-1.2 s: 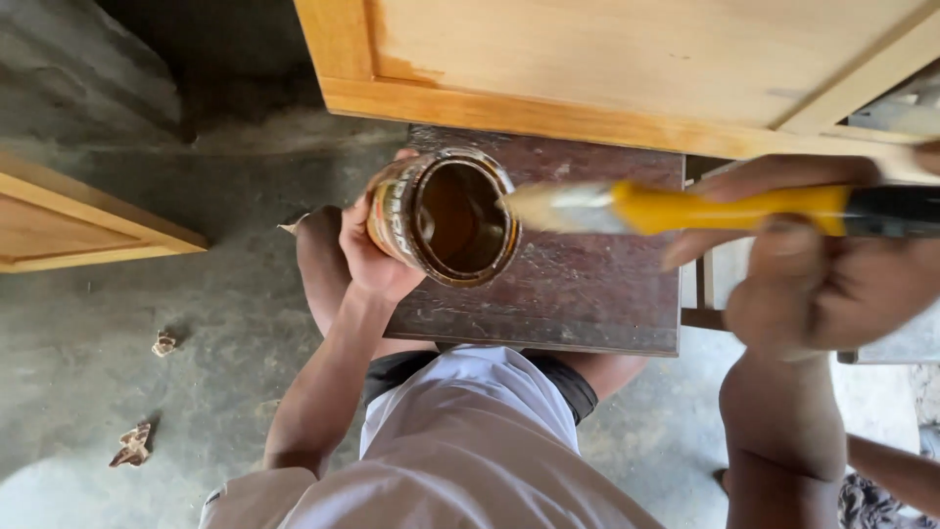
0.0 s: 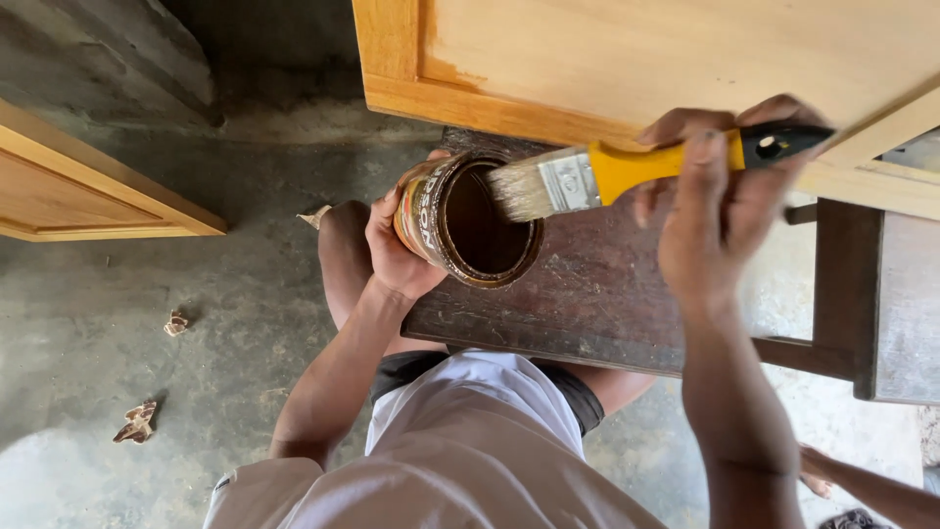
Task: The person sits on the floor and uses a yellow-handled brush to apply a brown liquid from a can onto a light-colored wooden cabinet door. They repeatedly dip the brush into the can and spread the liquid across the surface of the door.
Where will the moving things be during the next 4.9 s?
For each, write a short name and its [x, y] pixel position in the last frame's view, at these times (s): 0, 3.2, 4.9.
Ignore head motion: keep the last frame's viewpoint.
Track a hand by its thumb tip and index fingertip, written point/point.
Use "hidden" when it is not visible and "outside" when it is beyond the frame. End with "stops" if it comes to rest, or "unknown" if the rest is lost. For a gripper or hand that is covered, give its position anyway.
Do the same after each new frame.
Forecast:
yellow-handled paintbrush: [654, 162] hidden [711, 155]
open orange varnish can: [467, 219] [387, 247] hidden
left hand: [397, 191]/[449, 159] [285, 325]/[315, 279] unknown

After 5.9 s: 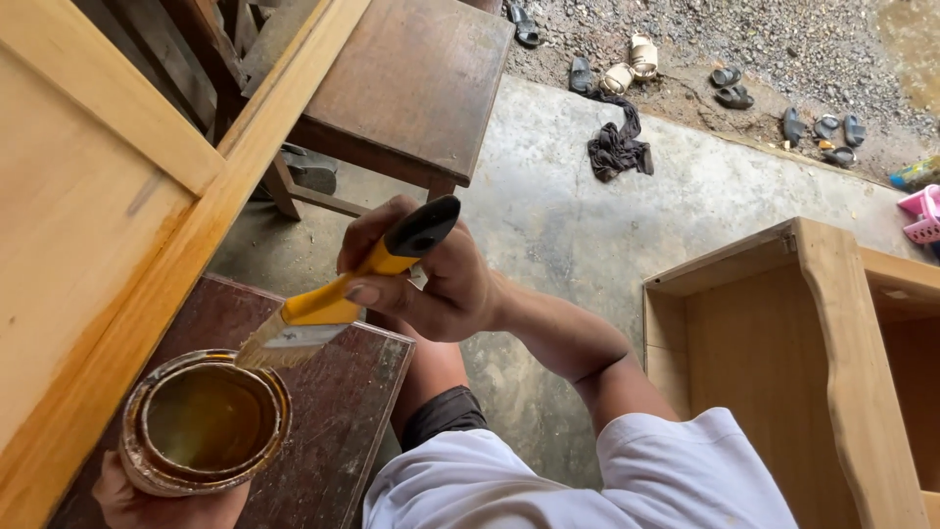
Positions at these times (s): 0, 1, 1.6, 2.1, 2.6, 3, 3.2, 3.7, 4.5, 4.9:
yellow-handled paintbrush: [350, 288] [347, 363] [245, 437] [232, 439] [300, 354] [293, 236] [108, 161] outside outside outside
open orange varnish can: [203, 426] [229, 428] [235, 447] [240, 441] [224, 426] [194, 421] [196, 418] [196, 423] [218, 415] [224, 414]
left hand: [118, 454]/[163, 393] [124, 466]/[160, 406] [134, 478]/[169, 399] [134, 474]/[160, 392] [114, 473]/[142, 392] [84, 471]/[153, 407] [91, 475]/[160, 399] [102, 478]/[142, 401] [123, 461]/[153, 397] [134, 452]/[152, 399]
right hand: [352, 288]/[363, 265] [373, 366]/[365, 331] [248, 459]/[244, 425] [230, 455]/[217, 437] [278, 360]/[296, 329] [323, 228]/[321, 223] [143, 184]/[154, 172] outside outside outside

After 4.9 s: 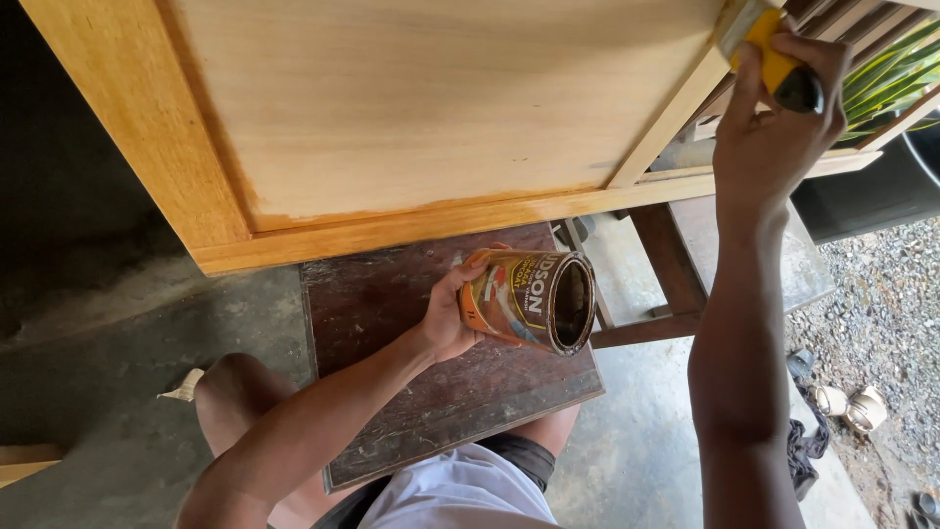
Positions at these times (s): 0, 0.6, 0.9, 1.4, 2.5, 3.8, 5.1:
yellow-handled paintbrush: [767, 51] [672, 161] [635, 219] [628, 207] [788, 122] [765, 157] [647, 225]
open orange varnish can: [529, 300] [528, 301] [529, 303] [527, 301] [527, 300] [482, 279] [297, 319]
left hand: [480, 265]/[508, 253] [481, 261]/[514, 262] [480, 260]/[516, 267] [479, 265]/[508, 252] [480, 263]/[510, 248] [423, 258]/[474, 252] [257, 357]/[322, 291]
right hand: [756, 44]/[775, 43] [668, 163]/[675, 162] [623, 213]/[635, 218] [624, 208]/[634, 208] [749, 95]/[761, 108] [760, 135]/[760, 125] [646, 230]/[643, 232]

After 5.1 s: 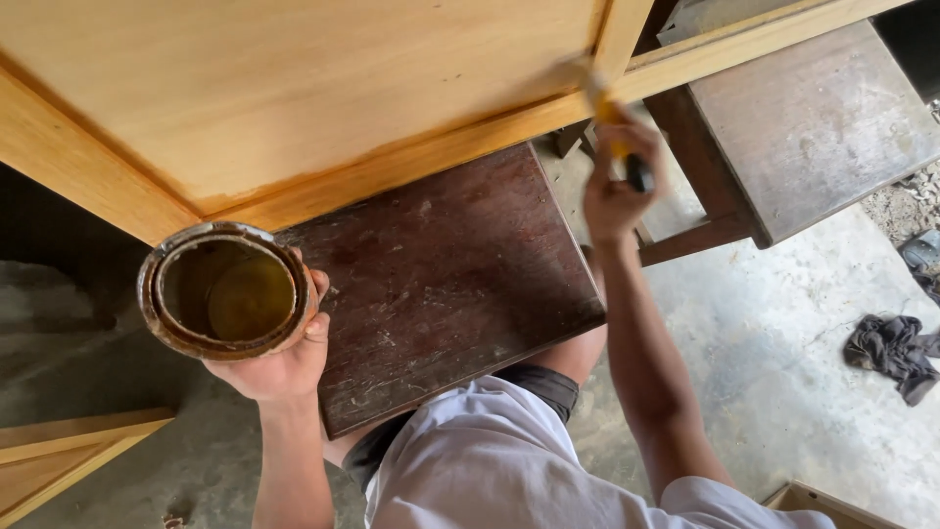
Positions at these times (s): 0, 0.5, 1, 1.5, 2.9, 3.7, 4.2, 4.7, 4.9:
yellow-handled paintbrush: [608, 121] [627, 66] [412, 242] [299, 312] [331, 222] outside outside outside outside
open orange varnish can: [231, 292] [238, 301] [267, 334] [286, 327] [281, 278] [280, 281] [279, 287] [270, 295] [274, 294]
left hand: [194, 334]/[253, 261] [209, 349]/[262, 263] [179, 355]/[212, 295] [197, 343]/[225, 277] [215, 311]/[263, 271] [214, 313]/[264, 278] [212, 318]/[263, 281] [209, 322]/[248, 274] [216, 323]/[251, 272]
right hand: [607, 127]/[603, 131] [620, 67]/[624, 59] [399, 242]/[412, 218] [282, 320]/[285, 297] [366, 190]/[365, 209] outside outside outside outside

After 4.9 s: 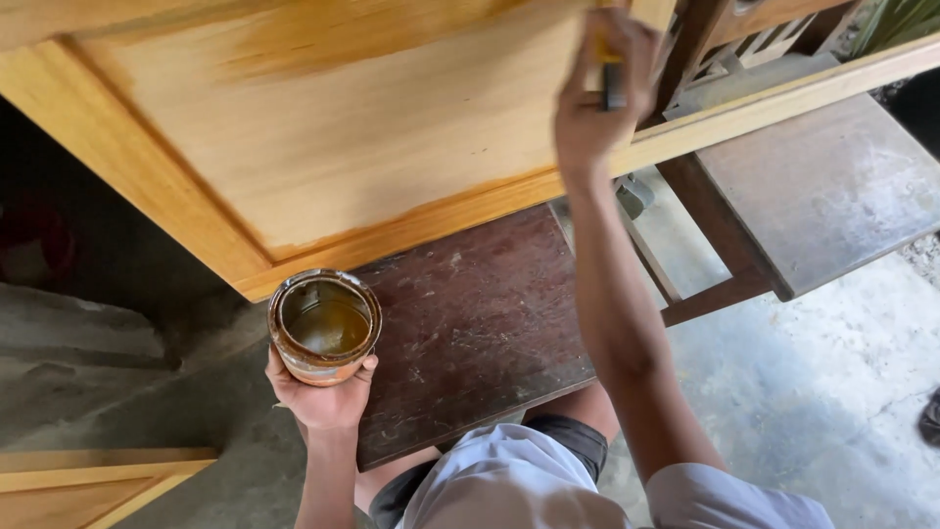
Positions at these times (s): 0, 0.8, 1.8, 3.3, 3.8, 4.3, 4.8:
yellow-handled paintbrush: [608, 51] [525, 61] [552, 90] [585, 136] [605, 144] [559, 177] [548, 201]
left hand: [276, 349]/[308, 308] [275, 351]/[311, 308] [287, 350]/[321, 306] [290, 352]/[323, 302] [292, 350]/[325, 303] [292, 352]/[326, 302] [288, 344]/[329, 311]
right hand: [594, 29]/[588, 19] [516, 28]/[517, 21] [554, 73]/[533, 80] [567, 120]/[567, 127] [592, 125]/[588, 135] [550, 183]/[545, 193] [541, 197]/[534, 216]

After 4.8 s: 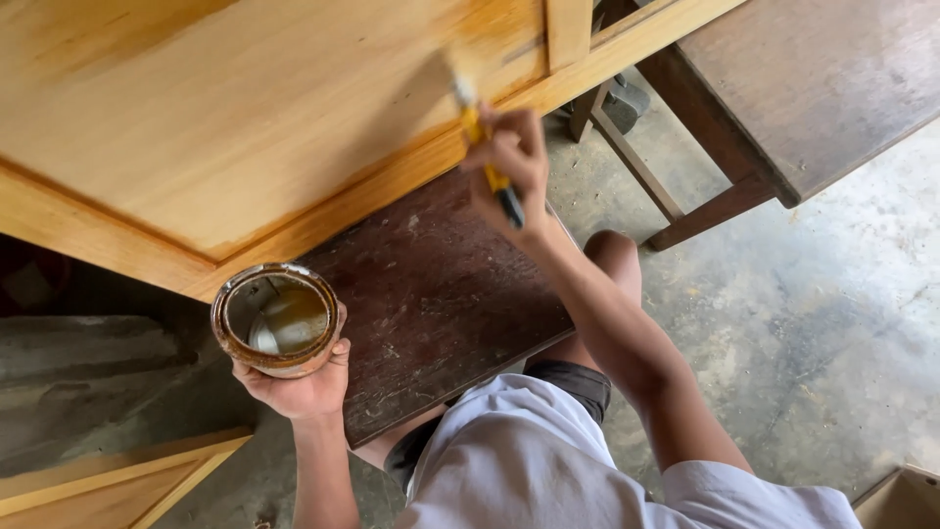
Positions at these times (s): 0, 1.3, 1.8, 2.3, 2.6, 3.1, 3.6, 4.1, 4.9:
yellow-handled paintbrush: [482, 144] [545, 131] [603, 18] outside outside outside outside [531, 113] outside
open orange varnish can: [276, 320] [285, 319] [296, 304] [294, 298] [288, 303] [282, 320] [282, 324] [273, 324] [272, 326]
left hand: [231, 348]/[272, 305] [256, 353]/[287, 282] [278, 339]/[305, 266] [275, 334]/[306, 262] [260, 335]/[293, 272] [252, 354]/[287, 291] [249, 353]/[278, 295] [241, 357]/[271, 297] [234, 359]/[271, 299]
right hand: [474, 140]/[467, 164] [529, 136]/[526, 149] [586, 24]/[582, 42] outside outside outside outside [534, 135]/[516, 139] outside

